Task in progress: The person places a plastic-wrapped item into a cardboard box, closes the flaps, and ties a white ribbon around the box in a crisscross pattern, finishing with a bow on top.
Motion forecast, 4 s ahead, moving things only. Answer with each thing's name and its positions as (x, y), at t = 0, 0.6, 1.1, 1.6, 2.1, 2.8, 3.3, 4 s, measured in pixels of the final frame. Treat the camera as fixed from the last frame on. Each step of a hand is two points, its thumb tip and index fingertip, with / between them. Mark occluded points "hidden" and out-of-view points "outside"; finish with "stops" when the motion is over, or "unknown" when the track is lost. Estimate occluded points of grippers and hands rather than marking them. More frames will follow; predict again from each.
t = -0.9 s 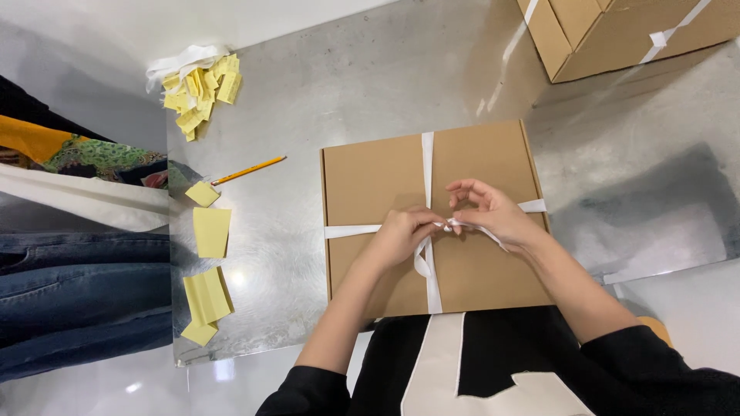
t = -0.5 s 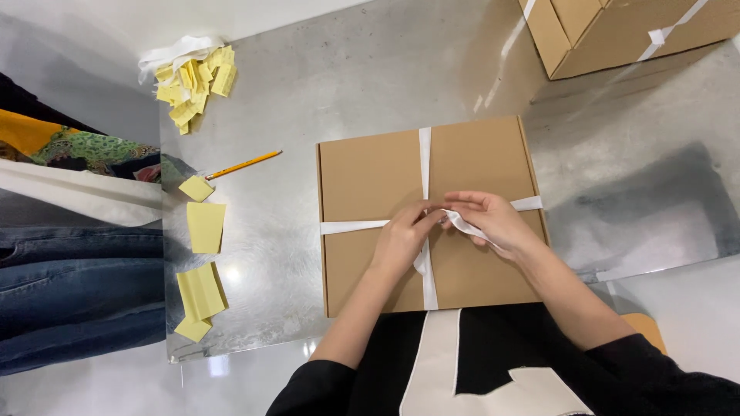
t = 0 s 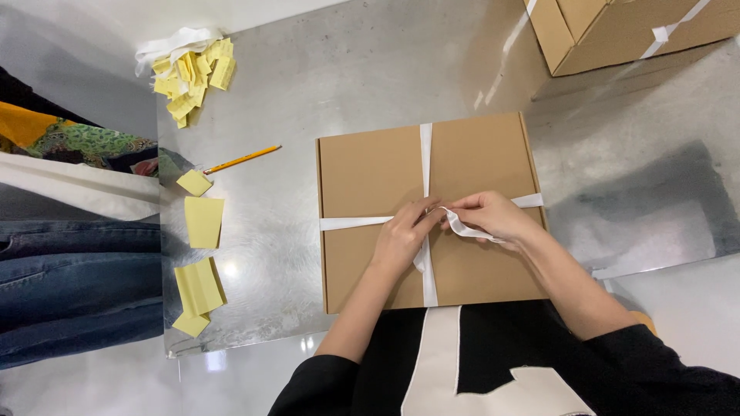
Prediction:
white ribbon: (444, 214) (428, 211) (429, 211) (433, 212) (435, 213) (434, 206) stops
left hand: (431, 219)/(442, 214) (391, 226)/(391, 223) (468, 234)/(469, 231) (428, 220)/(431, 217) (414, 225)/(416, 219) (439, 219)/(431, 202) (432, 207)/(431, 203) (426, 215)/(424, 202)
right hand: (445, 216)/(440, 212) (472, 202)/(472, 195) (404, 191)/(404, 192) (462, 176)/(454, 170) (458, 231)/(463, 213) (442, 184)/(441, 175) (458, 208)/(454, 202) (451, 205)/(447, 202)

